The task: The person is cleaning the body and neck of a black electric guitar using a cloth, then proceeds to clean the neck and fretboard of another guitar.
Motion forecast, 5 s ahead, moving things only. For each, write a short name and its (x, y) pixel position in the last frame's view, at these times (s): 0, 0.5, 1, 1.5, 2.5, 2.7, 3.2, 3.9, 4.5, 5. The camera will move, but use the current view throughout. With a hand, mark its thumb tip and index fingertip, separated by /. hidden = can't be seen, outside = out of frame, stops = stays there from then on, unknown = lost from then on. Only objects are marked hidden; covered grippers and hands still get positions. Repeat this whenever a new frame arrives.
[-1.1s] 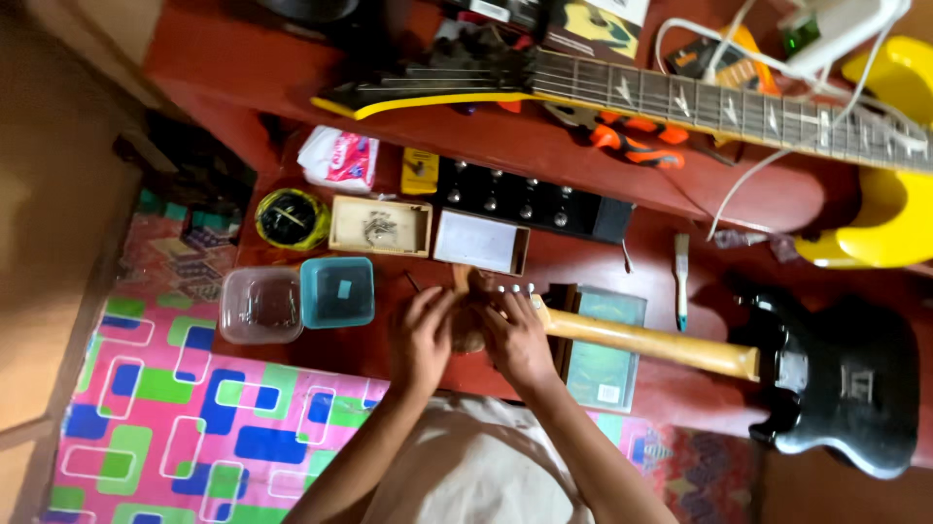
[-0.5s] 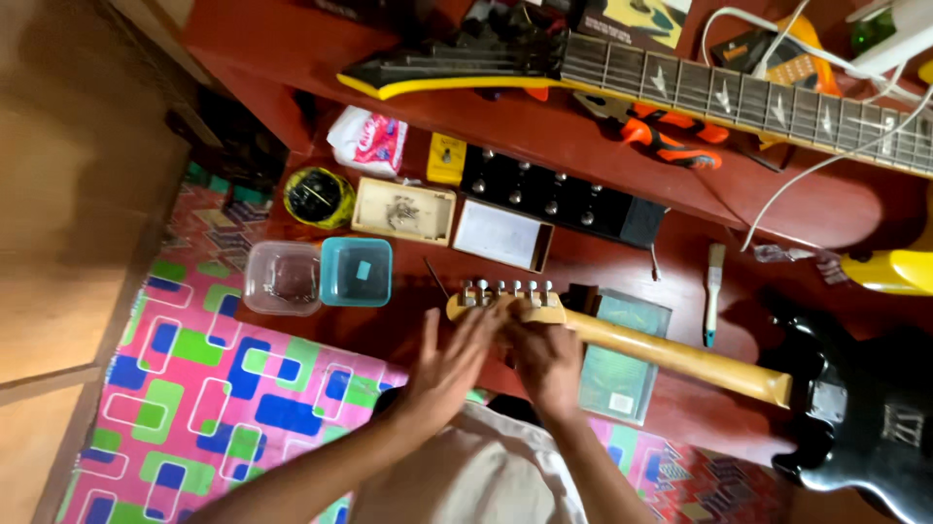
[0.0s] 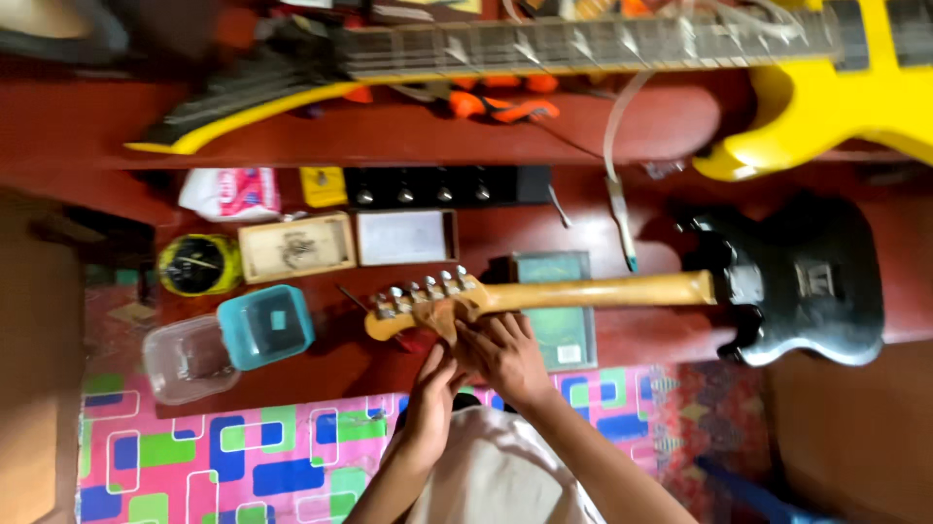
black and sunburst electric guitar: (714, 287) (714, 287) (714, 287) (714, 287) (695, 282) (701, 285) (717, 293) (849, 320) (816, 290) (789, 310)
orange-brown cloth: (445, 317) (614, 279) (545, 291) (639, 280) (616, 258) (591, 254) (576, 230) stops
left hand: (458, 357)/(463, 337) (639, 344)/(643, 294) (582, 346)/(573, 296) (647, 308)/(660, 284) (622, 275)/(620, 277) (595, 271)/(594, 276) (601, 340)/(611, 294) (709, 362)/(693, 339) (691, 350)/(663, 360) (670, 364)/(632, 333)
right hand: (466, 344)/(455, 322) (649, 301)/(645, 295) (594, 318)/(583, 305) (679, 307)/(695, 290) (635, 302)/(634, 281) (633, 303)/(632, 278) (645, 311)/(638, 292) (792, 348)/(768, 336) (695, 327)/(680, 288) (682, 337)/(669, 300)

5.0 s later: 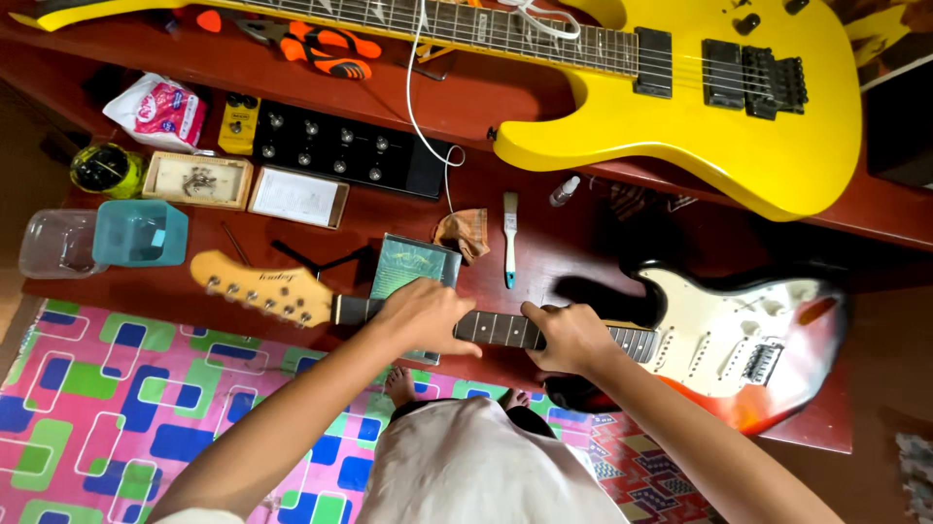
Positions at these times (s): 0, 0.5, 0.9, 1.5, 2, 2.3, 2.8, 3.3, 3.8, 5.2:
black and sunburst electric guitar: (627, 344) (626, 338) (617, 326) (582, 312) (576, 310) (591, 315) (602, 318) stops
left hand: (474, 356)/(457, 322) (480, 342)/(462, 314) (478, 333)/(461, 304) (446, 306)/(442, 271) (448, 300)/(447, 264) (478, 314)/(477, 268) (538, 331)/(525, 280) (580, 335)/(568, 294) (535, 329)/(560, 291) (535, 326)/(559, 298)
right hand: (530, 354)/(524, 313) (529, 349)/(522, 311) (532, 341)/(519, 301) (497, 321)/(495, 285) (529, 328)/(530, 286) (542, 332)/(548, 286) (602, 358)/(625, 326) (606, 367)/(621, 334) (543, 332)/(555, 293) (553, 333)/(569, 300)

